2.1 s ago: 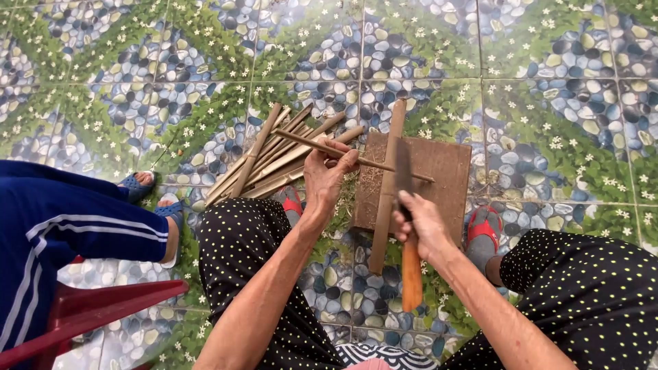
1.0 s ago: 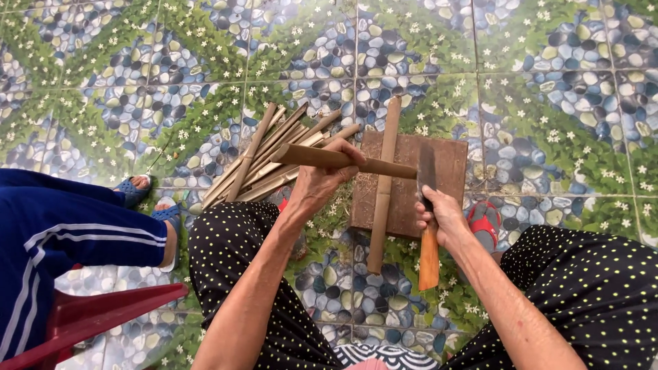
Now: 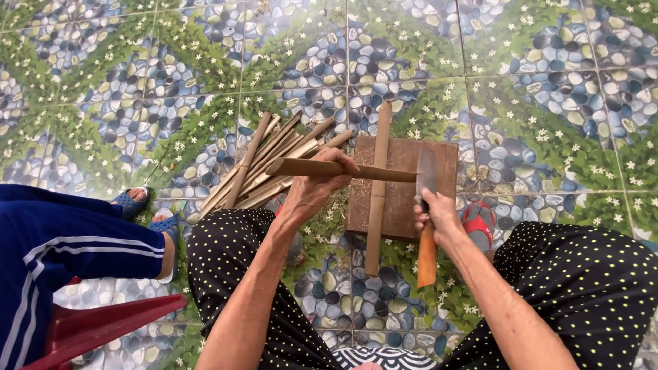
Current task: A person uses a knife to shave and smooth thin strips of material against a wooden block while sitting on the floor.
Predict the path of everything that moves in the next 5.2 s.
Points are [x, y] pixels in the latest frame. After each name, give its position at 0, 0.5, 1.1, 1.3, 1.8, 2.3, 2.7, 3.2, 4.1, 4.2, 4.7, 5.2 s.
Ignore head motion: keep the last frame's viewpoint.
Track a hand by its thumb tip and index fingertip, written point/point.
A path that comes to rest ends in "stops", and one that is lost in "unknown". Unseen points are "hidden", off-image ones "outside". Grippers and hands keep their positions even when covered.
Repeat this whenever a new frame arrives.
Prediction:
knife with orange wooden handle: [427, 214] [417, 219] [397, 220] [427, 215] [416, 220] [402, 226] [399, 225] [405, 221] [420, 218] [417, 219] [391, 226] [429, 216]
left hand: [354, 178]/[358, 171] [358, 173]/[358, 169] [354, 174]/[356, 169] [361, 186]/[364, 183] [362, 187]/[367, 185] [364, 185]/[370, 183] [364, 184]/[369, 181] [366, 182]/[371, 180] [358, 171]/[360, 161] [358, 171]/[360, 161] [354, 171]/[358, 161] [353, 172]/[352, 159]
right hand: [423, 190]/[420, 196] [414, 191]/[409, 199] [389, 192]/[388, 202] [420, 187]/[416, 195] [407, 188]/[405, 194] [390, 192]/[390, 203] [389, 193]/[391, 205] [395, 187]/[391, 200] [413, 190]/[412, 198] [408, 190]/[408, 198] [376, 199]/[374, 210] [426, 194]/[422, 200]

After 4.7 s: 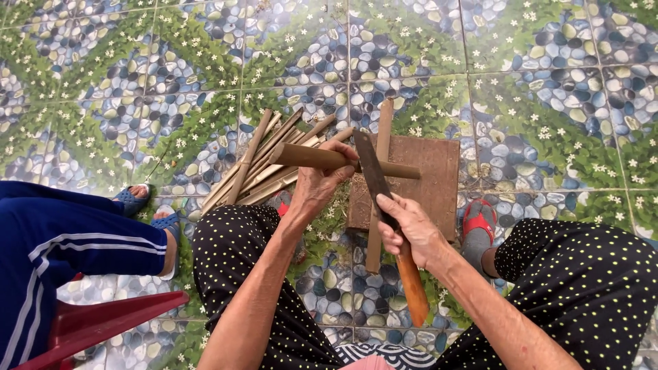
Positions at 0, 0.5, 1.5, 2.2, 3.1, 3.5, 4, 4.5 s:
knife with orange wooden handle: [393, 224] [431, 215] [388, 220] [419, 217] [407, 211] [396, 218] [410, 211] [403, 214]
split bamboo strip: [347, 162] [346, 162] [348, 157] [338, 163] [336, 164] [333, 162] [336, 162] [339, 164]
left hand: [356, 168]/[360, 158] [355, 169]/[354, 156] [359, 158]/[345, 153] [348, 153]/[341, 151] [347, 156]/[343, 155] [334, 151]/[331, 151] [343, 151]/[338, 155] [337, 150]/[331, 157]
right hand: [378, 197]/[376, 207] [428, 193]/[424, 198] [377, 188]/[372, 201] [418, 192]/[412, 199] [405, 185]/[402, 193] [392, 191]/[389, 201] [411, 185]/[406, 193] [396, 187]/[396, 196]

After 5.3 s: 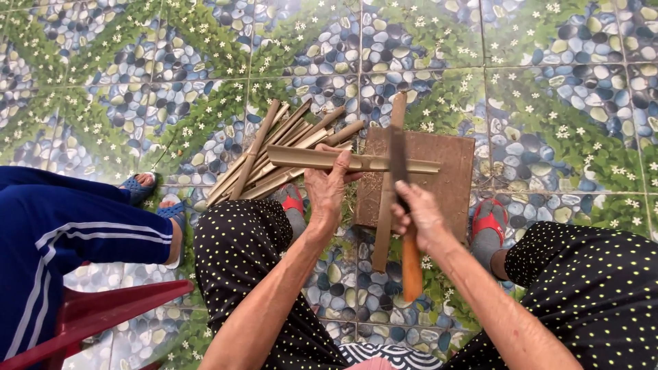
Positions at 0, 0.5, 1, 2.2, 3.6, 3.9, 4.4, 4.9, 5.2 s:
knife with orange wooden handle: [405, 212] [414, 211] [397, 213] [407, 204] [433, 214] [416, 213] [413, 213] [413, 207] [424, 195]
split bamboo strip: [353, 161] [351, 162] [351, 162] [374, 191] [350, 159] [352, 159] [351, 159] [355, 161] [346, 158]
left hand: [346, 151]/[340, 156] [347, 148]/[339, 154] [343, 154]/[338, 160] [353, 141]/[356, 145] [342, 147]/[343, 142] [338, 147]/[339, 143] [344, 150]/[343, 144] [351, 151]/[349, 137] [351, 150]/[349, 141]
right hand: [397, 184]/[400, 194] [408, 184]/[405, 194] [389, 189]/[387, 200] [381, 200]/[393, 199] [436, 190]/[429, 195] [411, 185]/[406, 194] [407, 183]/[402, 193] [409, 185]/[402, 195] [420, 178]/[418, 174]

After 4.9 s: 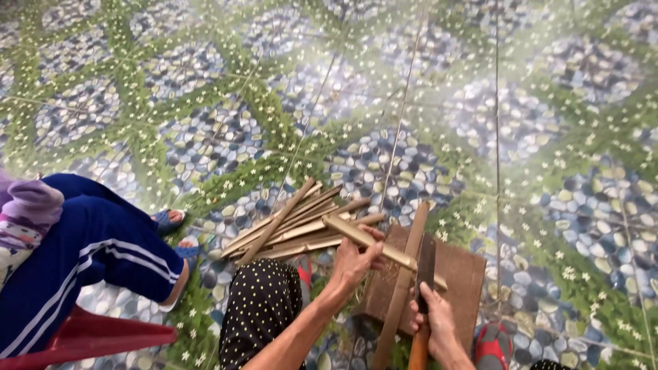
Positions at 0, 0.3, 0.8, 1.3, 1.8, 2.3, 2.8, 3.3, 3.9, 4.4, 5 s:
knife with orange wooden handle: [423, 306] [435, 298] [446, 291] [446, 301] [441, 310] [426, 309] [430, 308] [426, 310] [428, 312] [475, 291] [585, 303]
split bamboo strip: [385, 250] [376, 245] [382, 250] [382, 244] [383, 241] [382, 242] [378, 239] [376, 239] [382, 242] [394, 245] [392, 249]
left hand: [384, 241]/[383, 228] [382, 239]/[381, 232] [391, 246]/[387, 241] [387, 245]/[391, 237] [388, 241]/[390, 231] [389, 240]/[392, 232] [390, 242]/[391, 233] [390, 242]/[390, 234] [396, 244]/[394, 238] [405, 249]/[405, 241] [407, 252]/[405, 245]
right hand: [421, 284]/[413, 292] [433, 279]/[431, 276] [439, 260]/[437, 244] [445, 280]/[441, 279] [441, 284]/[440, 290] [422, 277]/[422, 287] [427, 277]/[427, 286] [423, 278]/[419, 285] [425, 280]/[425, 281] [475, 264]/[466, 260] [583, 278]/[589, 287]

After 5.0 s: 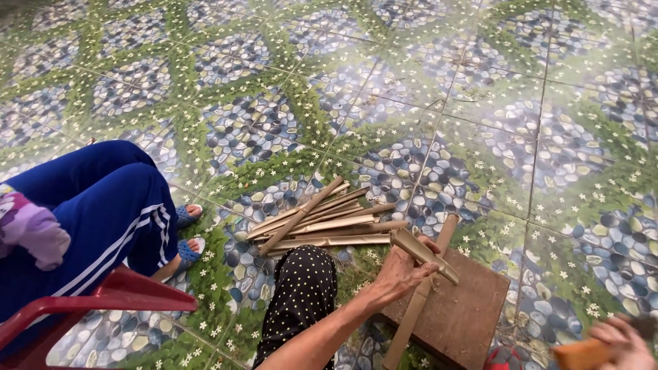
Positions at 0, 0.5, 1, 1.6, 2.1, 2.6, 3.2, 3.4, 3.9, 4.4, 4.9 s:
knife with orange wooden handle: [612, 344] [531, 319] [465, 323] [473, 272] [504, 156] [468, 293] [461, 313] [462, 311] [451, 312] [449, 308] [444, 311]
split bamboo strip: [425, 257] [427, 258] [418, 243] [422, 248] [422, 250] [416, 247] [413, 241] [413, 239] [413, 238] [415, 242] [415, 244]
left hand: [440, 262]/[436, 256] [442, 264]/[440, 258] [430, 247]/[434, 244] [433, 251]/[435, 248] [435, 256]/[436, 250] [430, 251]/[432, 243] [422, 243]/[422, 235] [418, 238]/[414, 228] [424, 236]/[424, 229] [422, 238]/[421, 231] [419, 238]/[418, 231]
right hand: [612, 318]/[618, 329] [532, 294]/[527, 288] [459, 304]/[459, 306] [470, 249]/[460, 250] [510, 129]/[503, 142] [471, 277]/[462, 273] [460, 299]/[463, 295] [461, 294]/[462, 294] [449, 285]/[442, 292] [448, 281]/[440, 288] [442, 280]/[434, 290]

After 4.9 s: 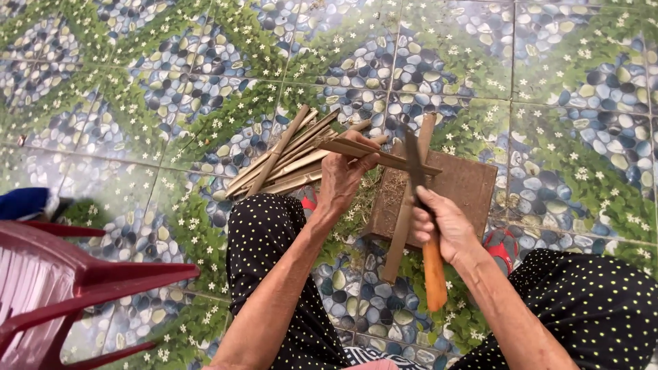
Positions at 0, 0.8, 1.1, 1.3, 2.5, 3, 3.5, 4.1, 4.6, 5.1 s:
knife with orange wooden handle: [425, 218] [449, 191] [462, 182] [442, 196] [462, 208] [454, 220] [448, 217] [443, 217] [440, 212] [428, 214]
split bamboo strip: [378, 157] [397, 160] [387, 151] [397, 176] [404, 158] [400, 161] [400, 161] [395, 160] [400, 160] [402, 161]
left hand: [382, 150]/[379, 142] [405, 167]/[409, 163] [397, 150]/[392, 157] [401, 155]/[398, 152] [395, 148]/[401, 141] [390, 160]/[392, 149] [393, 162]/[393, 152] [391, 157]/[392, 150] [390, 155]/[391, 148] [395, 156]/[395, 150]
right hand: [418, 187]/[412, 200] [434, 185]/[434, 177] [437, 183]/[442, 177] [421, 200]/[425, 195] [467, 189]/[465, 190] [455, 202]/[455, 203] [446, 191]/[448, 199] [443, 192]/[439, 200] [438, 189]/[435, 199] [423, 188]/[422, 202]

